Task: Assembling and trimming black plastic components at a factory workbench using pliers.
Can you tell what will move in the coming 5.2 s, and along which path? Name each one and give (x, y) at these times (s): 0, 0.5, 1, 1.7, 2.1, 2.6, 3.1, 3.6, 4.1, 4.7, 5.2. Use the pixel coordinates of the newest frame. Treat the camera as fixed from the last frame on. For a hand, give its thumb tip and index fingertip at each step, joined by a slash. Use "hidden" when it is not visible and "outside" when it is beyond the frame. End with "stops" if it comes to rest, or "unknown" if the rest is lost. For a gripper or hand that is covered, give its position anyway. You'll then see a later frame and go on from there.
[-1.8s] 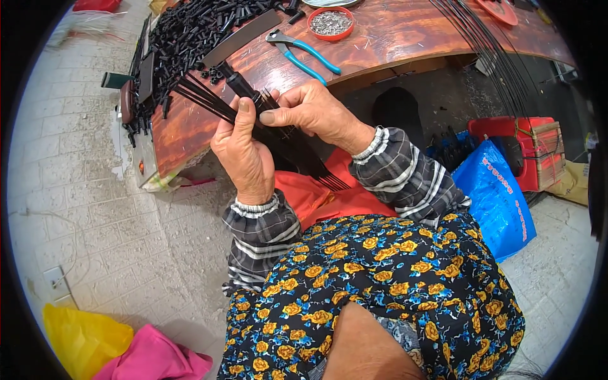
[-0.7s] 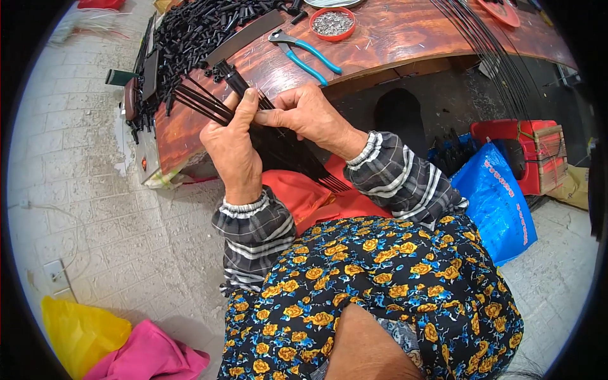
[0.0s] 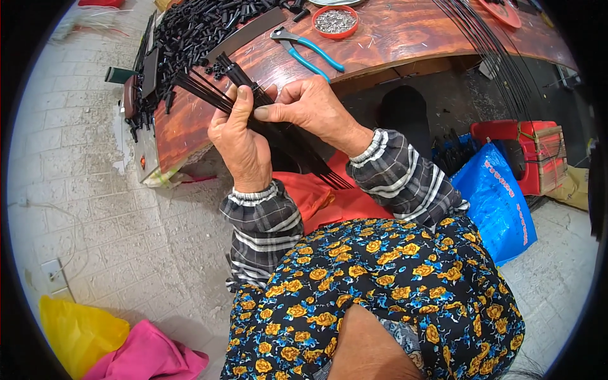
black umbrella rib and shaft assembly: (266, 123) (258, 135) (260, 138) (260, 132) (248, 141) (249, 141) (245, 143) (242, 131) (246, 136) (241, 137) (238, 140)
left hand: (242, 91)/(242, 87) (229, 103)/(231, 99) (232, 104)/(233, 101) (219, 102)/(224, 95) (207, 115)/(217, 104) (209, 114)/(223, 110) (207, 121)/(222, 110) (202, 112)/(222, 100) (206, 115)/(228, 103) (201, 128)/(237, 100) (201, 131)/(232, 102)
right hand: (260, 116)/(281, 120) (251, 122)/(274, 127) (249, 126)/(269, 130) (242, 123)/(263, 124) (235, 136)/(255, 133) (236, 137)/(255, 134) (236, 133)/(258, 135) (234, 119)/(258, 123) (240, 124)/(249, 107) (241, 139)/(232, 115) (240, 128)/(245, 114)

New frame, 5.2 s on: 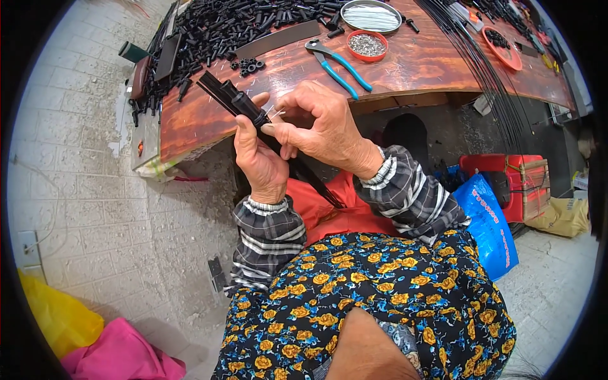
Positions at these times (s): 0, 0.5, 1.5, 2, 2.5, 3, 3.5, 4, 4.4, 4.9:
black umbrella rib and shaft assembly: (268, 135) (269, 137) (275, 141) (261, 144) (259, 136) (270, 133) (275, 127) (277, 126) (302, 130) (312, 128)
teal-handled pliers: (334, 65) (334, 65) (334, 65) (332, 61) (330, 97) (317, 117) (323, 109) (329, 102) (363, 133) (375, 126)
left hand: (232, 118)/(265, 98) (230, 117)/(261, 97) (240, 123)/(272, 100) (222, 131)/(260, 105) (212, 119)/(269, 99) (218, 113)/(287, 99) (225, 106)/(293, 94) (230, 105)/(298, 93) (323, 121)/(324, 112) (332, 124)/(327, 103)
right hand: (274, 123)/(282, 110) (281, 123)/(288, 125) (283, 120)/(289, 130) (325, 73)/(341, 60) (329, 129)/(319, 123) (343, 126)/(322, 94) (343, 112)/(330, 83) (351, 100)/(344, 82) (390, 172)/(373, 167) (385, 136)/(394, 129)

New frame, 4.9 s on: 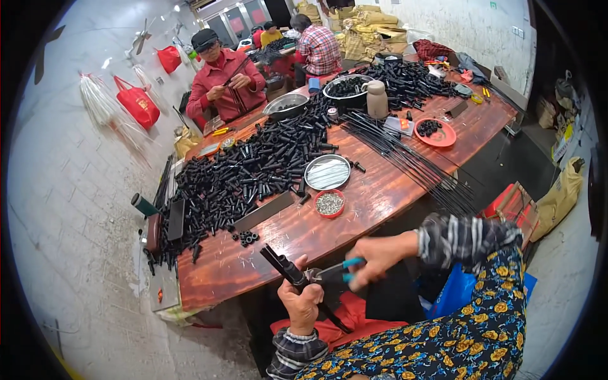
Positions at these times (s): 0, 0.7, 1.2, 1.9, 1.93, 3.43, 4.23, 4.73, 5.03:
black umbrella rib and shaft assembly: (302, 285) (307, 287) (306, 290) (300, 283) (300, 283) (293, 288) (289, 292) stops
teal-handled pliers: (346, 271) (348, 269) (350, 276) (338, 266) (338, 266) (329, 268) (299, 263) (294, 270) (294, 270)
left hand: (315, 280)/(309, 263) (322, 281)/(321, 269) (322, 284)/(326, 276) (263, 266)/(316, 262) (263, 266)/(316, 263) (260, 271)/(305, 262) (261, 286)/(280, 261) stops
right hand: (355, 275)/(361, 267) (359, 286)/(358, 267) (371, 289)/(365, 270) (355, 270)/(337, 249) (356, 270)/(338, 249) (346, 261)/(348, 256) (291, 290)/(290, 284) (289, 287)/(287, 281) (290, 288)/(288, 288)

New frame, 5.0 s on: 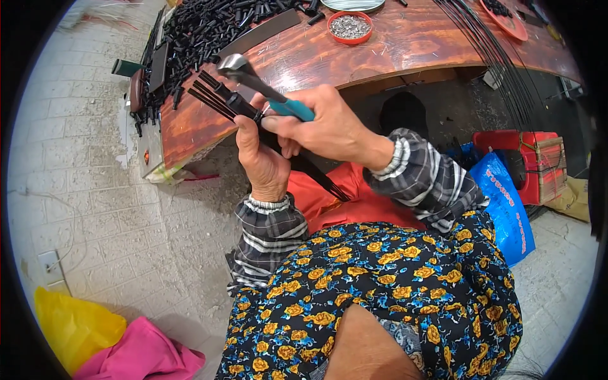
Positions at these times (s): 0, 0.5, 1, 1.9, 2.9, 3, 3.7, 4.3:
black umbrella rib and shaft assembly: (267, 133) (265, 133) (268, 132) (276, 131) (279, 134) (278, 132) stops
teal-handled pliers: (275, 99) (323, 112) (322, 102) (346, 122) (356, 127) (352, 122) (345, 111) (338, 105)
left hand: (228, 121)/(263, 93) (214, 121)/(274, 86) (218, 122)/(283, 92) (296, 134)/(296, 94) (305, 140)/(309, 101) (305, 137)/(308, 99) (225, 114)/(312, 98) (221, 113)/(304, 92)
right hand: (274, 128)/(273, 127) (347, 119)/(321, 90) (350, 101)/(315, 73) (375, 149)/(360, 138) (386, 170)/(373, 154) (380, 151)/(367, 131) (360, 130)/(342, 112) (360, 112)/(332, 73)

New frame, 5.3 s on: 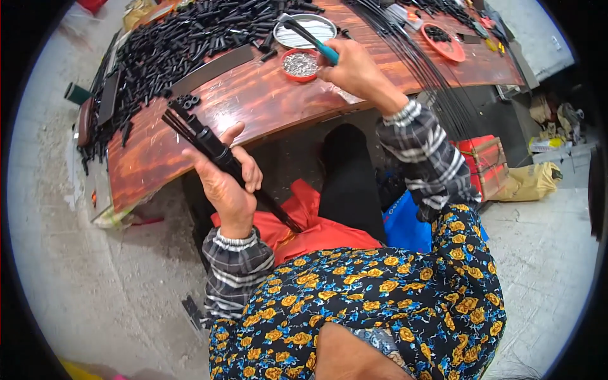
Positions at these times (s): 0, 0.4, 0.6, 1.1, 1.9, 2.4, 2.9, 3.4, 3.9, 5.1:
black umbrella rib and shaft assembly: (231, 166) (232, 160) (233, 157) (231, 155) (233, 156) (232, 157) (245, 160) (247, 164) (248, 168) (243, 165)
teal-handled pliers: (320, 47) (280, 57) (277, 58) (278, 57) (283, 58) (304, 30) (340, 45) (342, 80) (321, 92) (300, 100)
left hand: (181, 155)/(244, 126) (185, 146)/(247, 124) (187, 143)/(250, 123) (186, 142)/(248, 123) (186, 142)/(248, 123) (186, 143)/(249, 125) (197, 140)/(261, 124) (196, 143)/(261, 126) (198, 148)/(265, 131) (260, 158)/(260, 127)
right hand: (318, 71)/(324, 64) (298, 65)/(300, 61) (293, 67)/(297, 62) (302, 62)/(299, 59) (306, 63)/(304, 60) (310, 61)/(309, 55) (316, 75)/(310, 66) (300, 125)/(302, 112) (284, 149)/(274, 120) (270, 156)/(262, 128)

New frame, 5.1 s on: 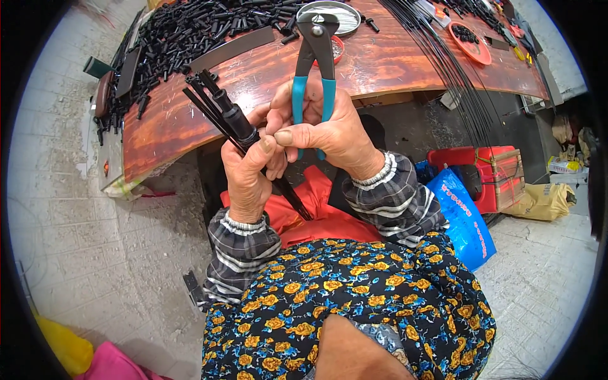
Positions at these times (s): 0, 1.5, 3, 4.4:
black umbrella rib and shaft assembly: (252, 142) (251, 143) (248, 142) (238, 150)
teal-handled pliers: (314, 80) (292, 86) (294, 81) (312, 123)
left hand: (269, 136)/(274, 106) (200, 124)/(266, 97) (203, 123)/(261, 109) (186, 129)/(265, 110)
right hand: (279, 135)/(274, 106) (261, 119)/(261, 109) (262, 120)/(260, 108) (309, 133)/(317, 121)

